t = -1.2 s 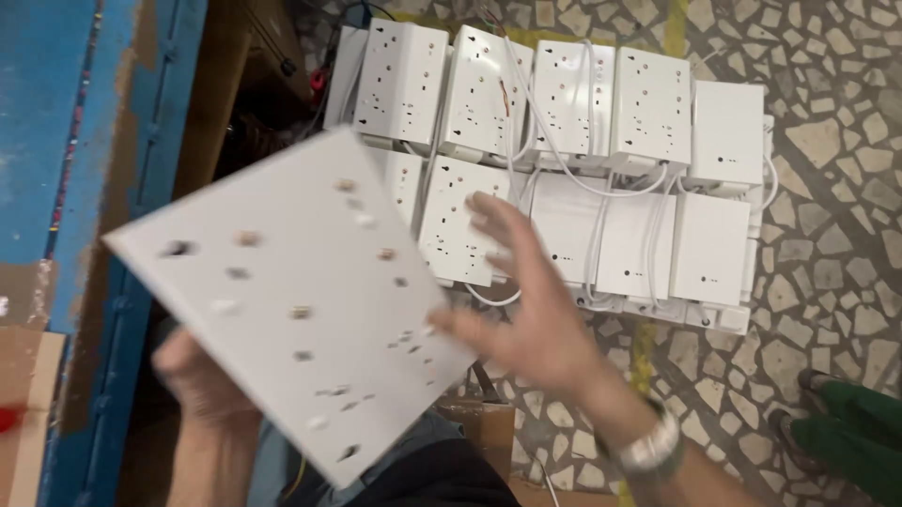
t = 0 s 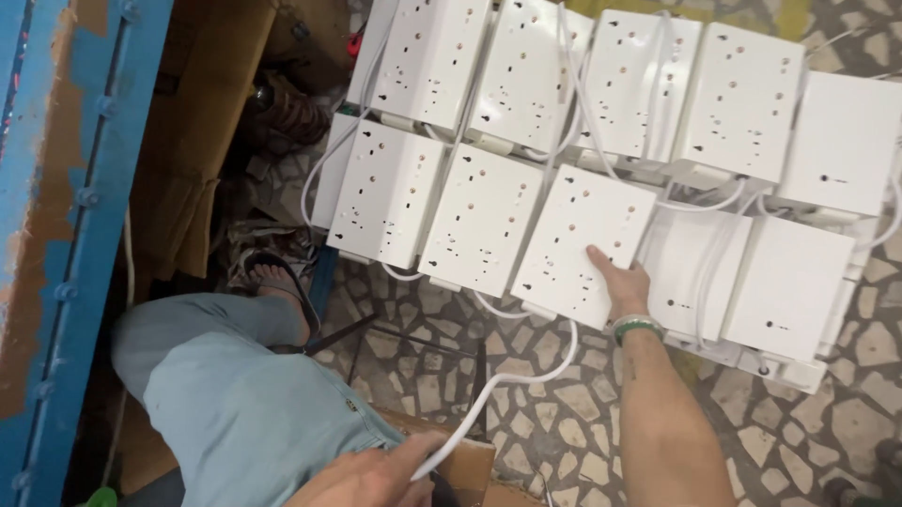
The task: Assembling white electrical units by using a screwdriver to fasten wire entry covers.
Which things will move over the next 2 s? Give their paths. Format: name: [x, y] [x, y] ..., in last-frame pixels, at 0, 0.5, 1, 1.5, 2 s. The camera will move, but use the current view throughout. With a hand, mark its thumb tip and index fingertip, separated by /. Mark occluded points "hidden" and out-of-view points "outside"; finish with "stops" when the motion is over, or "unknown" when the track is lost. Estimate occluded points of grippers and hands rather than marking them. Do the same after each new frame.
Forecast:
white electrical unit with cable: [585, 246] [581, 260] [528, 315] [528, 315] hidden
right hand: [592, 251]/[609, 254] [593, 250]/[615, 247] [467, 341]/[453, 333] [536, 206]/[541, 199] outside

